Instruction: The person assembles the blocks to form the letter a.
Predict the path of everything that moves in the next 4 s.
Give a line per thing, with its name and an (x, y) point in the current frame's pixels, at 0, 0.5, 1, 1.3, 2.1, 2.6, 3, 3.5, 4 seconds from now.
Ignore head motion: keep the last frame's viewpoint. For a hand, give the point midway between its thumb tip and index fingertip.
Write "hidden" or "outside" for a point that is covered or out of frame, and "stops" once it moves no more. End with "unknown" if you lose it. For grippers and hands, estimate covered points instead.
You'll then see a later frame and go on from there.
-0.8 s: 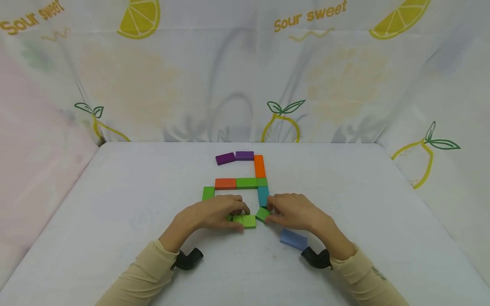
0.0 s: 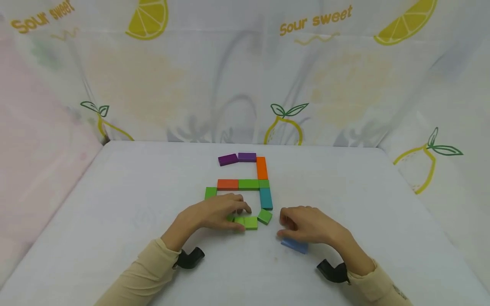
light blue rectangular block: (295, 245) (293, 241) (292, 241) (291, 240) (285, 229) (281, 225) stops
right hand: (278, 233) (282, 245) (284, 246) (284, 244) (278, 234) (273, 229) stops

